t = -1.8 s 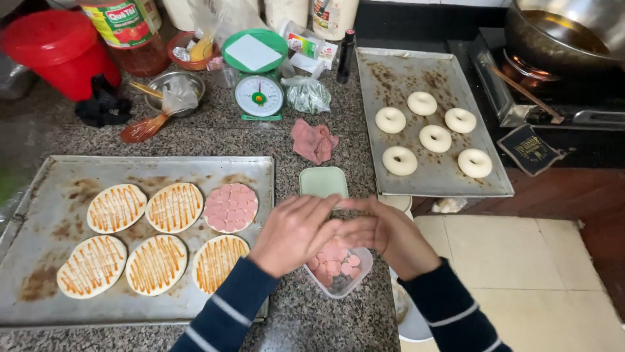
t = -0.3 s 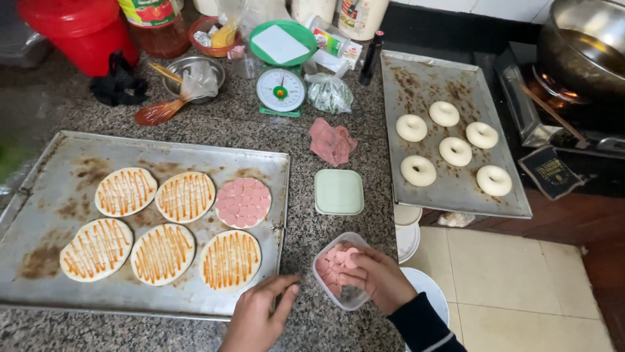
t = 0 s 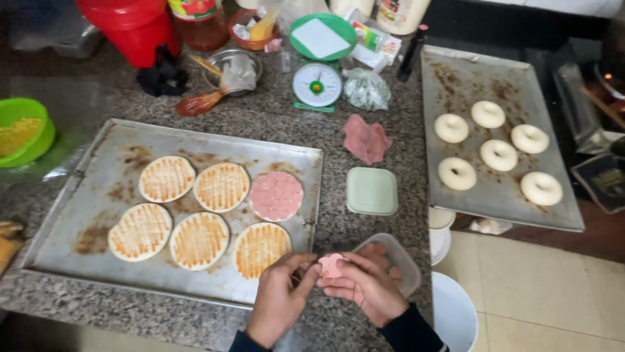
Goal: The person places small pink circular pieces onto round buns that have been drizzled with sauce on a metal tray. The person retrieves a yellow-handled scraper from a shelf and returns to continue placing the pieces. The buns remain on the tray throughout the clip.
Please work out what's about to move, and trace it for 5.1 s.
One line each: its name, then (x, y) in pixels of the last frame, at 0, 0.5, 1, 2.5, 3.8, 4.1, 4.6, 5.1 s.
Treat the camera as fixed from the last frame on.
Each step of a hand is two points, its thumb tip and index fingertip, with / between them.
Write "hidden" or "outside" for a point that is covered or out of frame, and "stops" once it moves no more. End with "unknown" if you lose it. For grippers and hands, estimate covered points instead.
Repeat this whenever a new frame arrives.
handful of pink sausage slices: (331, 265) (293, 251) (300, 253) (286, 247) (273, 248) (274, 247) (291, 254) (290, 252)
left hand: (317, 268)/(316, 259) (254, 242)/(255, 245) (269, 228)/(273, 231) (269, 246)/(272, 241) (265, 235)/(267, 242) (268, 241)/(270, 249) (248, 235)/(251, 238) (263, 233)/(264, 235)
right hand: (339, 264)/(331, 261) (296, 248)/(292, 248) (310, 245)/(305, 249) (296, 242)/(292, 239) (277, 252)/(276, 250) (277, 250)/(275, 246) (286, 249)/(283, 244) (287, 248)/(284, 251)

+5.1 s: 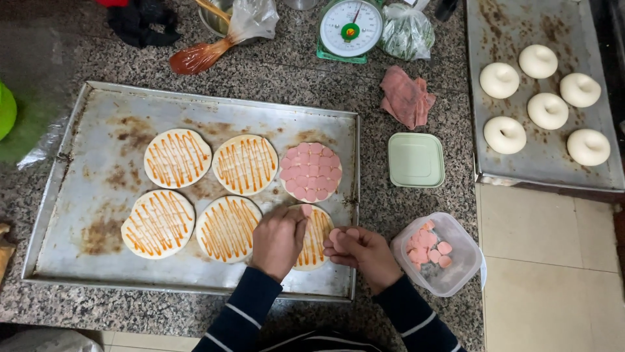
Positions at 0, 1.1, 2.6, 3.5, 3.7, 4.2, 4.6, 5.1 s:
handful of pink sausage slices: (338, 238) (321, 248) (324, 249) (335, 259) (332, 259) (321, 260) (331, 255) (331, 258)
left hand: (305, 218)/(305, 219) (314, 241)/(314, 238) (318, 253)/(320, 241) (302, 249)/(297, 252) (302, 248)/(299, 248) (308, 257)/(305, 261) (306, 265)/(303, 270) (306, 261)/(302, 257)
right hand: (337, 235)/(329, 235) (322, 248)/(315, 246) (329, 247)/(320, 244) (338, 249)/(329, 255) (334, 252)/(325, 258) (324, 269)/(313, 262) (337, 257)/(327, 246) (333, 257)/(326, 246)

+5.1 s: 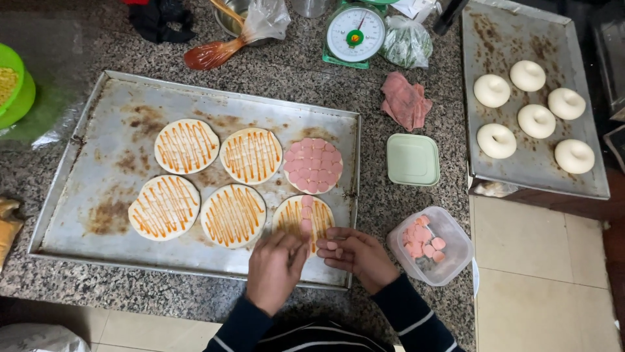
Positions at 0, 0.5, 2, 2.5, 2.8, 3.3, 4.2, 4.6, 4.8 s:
handful of pink sausage slices: (331, 246) (307, 228) stops
handful of pink sausage slices: hidden hidden (407, 225) (433, 230) (402, 230) (314, 219) (333, 214) (329, 214) (327, 215)
left hand: (307, 246)/(304, 243) (339, 248)/(338, 246) (391, 286)/(389, 276) (389, 286)/(386, 277) (383, 254)/(384, 246) (309, 218)/(315, 202) (291, 201)/(289, 208) (293, 198)/(289, 195) (293, 197)/(287, 184)
right hand: (334, 244)/(327, 234) (346, 242)/(337, 236) (411, 235)/(404, 218) (435, 230)/(424, 228) (411, 223)/(395, 222) (322, 203)/(308, 208) (336, 206)/(329, 206) (331, 211)/(326, 209) (328, 212)/(321, 210)

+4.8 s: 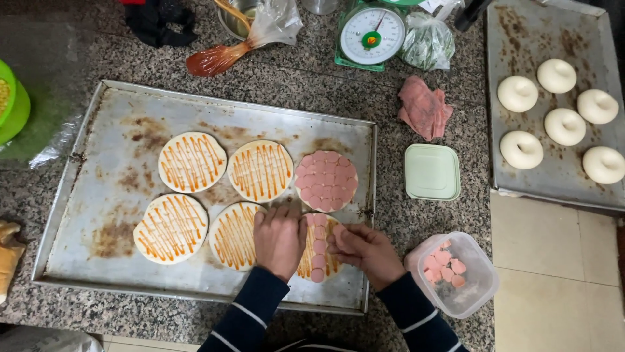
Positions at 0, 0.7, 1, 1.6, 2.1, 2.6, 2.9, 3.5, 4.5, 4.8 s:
handful of pink sausage slices: (341, 236) (327, 246) (329, 243) (328, 244) (326, 251) (327, 248) (322, 247) (319, 247) (333, 252) (326, 254)
left hand: (304, 218)/(298, 203) (289, 226)/(285, 235) (296, 230)/(299, 228) (297, 223)/(290, 228) (290, 237)/(288, 241) (289, 238)/(283, 241) (288, 237)/(281, 244) (290, 235)/(282, 238) (289, 252)/(284, 256) (287, 251)/(280, 254)
right hand: (342, 234)/(334, 230) (328, 245)/(318, 238) (328, 245)/(320, 237) (328, 245)/(322, 238) (324, 247)/(317, 239) (324, 250)/(324, 243) (323, 248)/(319, 245) (322, 250)/(315, 243) (330, 252)/(333, 245) (324, 254)/(327, 245)

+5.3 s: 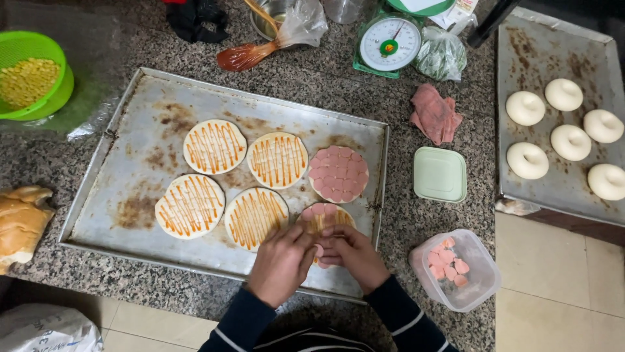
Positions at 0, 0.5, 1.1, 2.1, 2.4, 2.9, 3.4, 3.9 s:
handful of pink sausage slices: (319, 249) (308, 249) (303, 222) stops
pink sausage slice: hidden hidden hidden (430, 242) (437, 247) (325, 264) (315, 255) (312, 254)
left hand: (315, 248)/(315, 240) (305, 246)/(304, 255) (304, 237)/(295, 247) (344, 276)/(335, 283) (373, 278)/(365, 285) (325, 267)/(325, 266) (312, 257)/(313, 260) (309, 252)/(303, 247)
right hand: (327, 238)/(323, 235) (339, 232)/(333, 231) (358, 233)/(351, 230) (437, 251)/(434, 249) (441, 253)/(428, 249) (364, 270)/(350, 262) (336, 278)/(323, 256) (338, 269)/(329, 254)

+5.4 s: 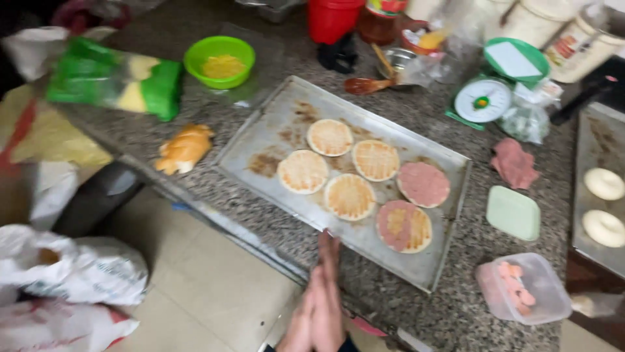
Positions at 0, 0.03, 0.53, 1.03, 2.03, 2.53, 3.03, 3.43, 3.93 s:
yellow-handled scraper: hidden hidden hidden hidden (95, 181) (95, 181) (132, 171) (102, 175) (89, 219)
left hand: (334, 348)/(337, 314) (334, 348)/(337, 314) (115, 351)/(154, 260) (32, 242)/(63, 222) (128, 212)/(133, 201) (125, 181)/(127, 172) (166, 176)/(154, 161) (129, 171)/(122, 160) (123, 225)/(115, 213)
right hand: (319, 271)/(325, 240) (313, 278)/(315, 246) (197, 252)/(204, 218) (45, 251)/(65, 244) (167, 173)/(173, 163) (154, 192)/(155, 188) (146, 207)/(150, 208) (141, 196)/(142, 197) (153, 174)/(155, 172)

